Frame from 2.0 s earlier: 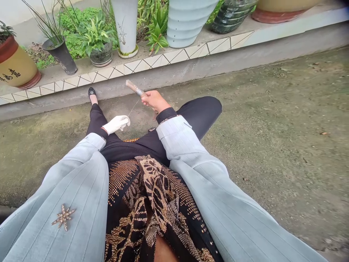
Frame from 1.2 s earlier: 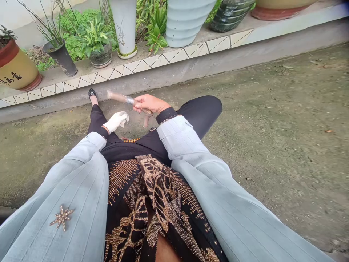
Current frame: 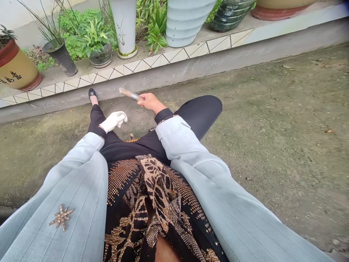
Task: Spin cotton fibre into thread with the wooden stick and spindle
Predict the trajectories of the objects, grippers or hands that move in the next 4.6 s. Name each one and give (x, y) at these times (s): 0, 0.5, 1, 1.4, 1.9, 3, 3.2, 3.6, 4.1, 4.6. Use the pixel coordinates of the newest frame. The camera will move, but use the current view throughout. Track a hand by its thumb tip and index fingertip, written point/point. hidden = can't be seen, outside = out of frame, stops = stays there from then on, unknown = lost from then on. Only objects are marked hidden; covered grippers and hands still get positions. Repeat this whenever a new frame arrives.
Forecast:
wooden stick wound with thread: (135, 97) (134, 109) (130, 98) (134, 97) (135, 112) (133, 127) (128, 108) (134, 100) (132, 129) (135, 103)
thin reddish wooden spindle: (132, 136) (124, 134) (126, 135) (127, 130) (126, 130) (126, 136) (128, 131) (125, 135) (121, 128) (123, 136)
left hand: (129, 115)/(126, 120) (130, 116)/(127, 121) (132, 117)/(128, 124) (132, 117)/(128, 124) (129, 118)/(127, 123) (127, 116)/(125, 120) (129, 114)/(126, 121) (134, 122)/(130, 128) (126, 115)/(124, 119) (134, 123)/(129, 128)
right hand: (138, 103)/(137, 102) (139, 113)/(137, 111) (134, 107)/(130, 104) (137, 103)/(136, 101) (141, 115)/(138, 114) (141, 128)/(137, 129) (134, 115)/(131, 114) (138, 106)/(138, 105) (140, 130)/(138, 130) (137, 108)/(138, 107)

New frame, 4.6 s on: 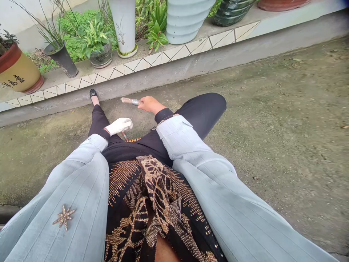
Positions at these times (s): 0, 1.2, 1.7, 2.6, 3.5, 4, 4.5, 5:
wooden stick wound with thread: (136, 103) (137, 122) (137, 93) (134, 98) (136, 94) (135, 105) (130, 100) (136, 114)
left hand: (135, 123)/(131, 128) (129, 118)/(128, 123) (132, 120)/(129, 126) (133, 121)/(130, 126) (133, 117)/(129, 124) (132, 121)/(129, 126) (130, 115)/(127, 121) (132, 121)/(129, 125)
right hand: (138, 108)/(139, 106) (142, 124)/(141, 124) (138, 101)/(139, 101) (136, 104)/(135, 104) (137, 102)/(137, 102) (140, 111)/(139, 109) (133, 110)/(131, 109) (141, 118)/(140, 116)

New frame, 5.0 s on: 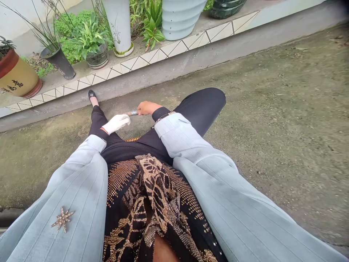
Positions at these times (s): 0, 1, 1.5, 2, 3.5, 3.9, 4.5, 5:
wooden stick wound with thread: (135, 113) (134, 106) (128, 101) (135, 113) (131, 94) (134, 112) (133, 92) (136, 127)
left hand: (131, 120)/(129, 125) (131, 121)/(129, 125) (126, 114)/(124, 120) (128, 118)/(127, 123) (133, 118)/(129, 125) (132, 118)/(129, 125) (133, 120)/(129, 126) (126, 116)/(124, 120)
right hand: (140, 117)/(140, 115) (139, 110)/(139, 110) (132, 110)/(133, 108) (141, 116)/(139, 115) (134, 102)/(132, 102) (140, 116)/(139, 115) (135, 101)/(133, 100) (140, 130)/(142, 127)

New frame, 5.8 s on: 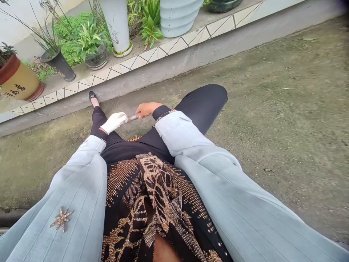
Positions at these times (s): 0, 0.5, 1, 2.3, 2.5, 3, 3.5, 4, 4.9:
wooden stick wound with thread: (134, 117) (126, 101) (136, 117) (133, 128) (127, 99) (135, 123) (128, 113) (135, 122) (137, 115)
right hand: (140, 119)/(138, 119) (128, 108)/(130, 107) (142, 121)/(141, 120) (139, 131)/(140, 128) (130, 108)/(132, 109) (140, 124)/(139, 123) (132, 117)/(130, 116) (141, 123)/(139, 122) (141, 119)/(141, 116)

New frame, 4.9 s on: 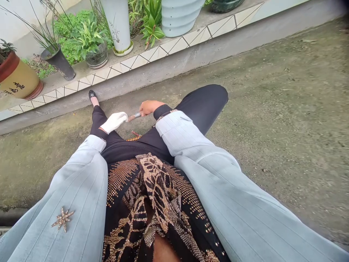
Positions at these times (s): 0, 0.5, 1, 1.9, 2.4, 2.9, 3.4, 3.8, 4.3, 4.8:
wooden stick wound with thread: (137, 115) (130, 95) (135, 118) (136, 112) (129, 108) (138, 124) (129, 107) (134, 113) (129, 100) (137, 120)
thin reddish wooden spindle: (136, 134) (135, 133) (134, 133) (134, 133) (132, 132) (131, 135) (128, 133) (126, 132) (126, 130) (119, 132)
right hand: (141, 119)/(141, 116) (131, 104)/(131, 103) (140, 122)/(139, 119) (141, 114)/(140, 113) (133, 115)/(129, 113) (142, 125)/(141, 124) (133, 114)/(127, 111) (139, 116)/(137, 114) (131, 107)/(127, 105) (143, 121)/(141, 121)

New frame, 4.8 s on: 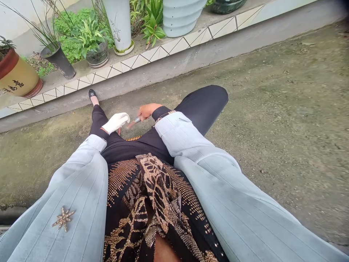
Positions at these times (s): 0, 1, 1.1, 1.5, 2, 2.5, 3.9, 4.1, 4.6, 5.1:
wooden stick wound with thread: (137, 119) (136, 124) (135, 125) (130, 95) (133, 125) (130, 96) (137, 120) (134, 125) (136, 97) (135, 124)
left hand: (130, 118)/(128, 123) (125, 116)/(124, 120) (122, 114)/(122, 118) (131, 118)/(128, 124) (126, 113)/(123, 119) (131, 118)/(130, 123) (127, 119)/(126, 123) (126, 117)/(124, 121) (132, 120)/(130, 125) (122, 113)/(122, 118)
right hand: (143, 121)/(141, 121) (142, 125)/(141, 125) (141, 128)/(139, 126) (132, 104)/(129, 102) (138, 129)/(136, 128) (132, 103)/(129, 101) (141, 123)/(139, 121) (138, 129)/(135, 127) (139, 102)/(139, 100) (140, 129)/(137, 127)

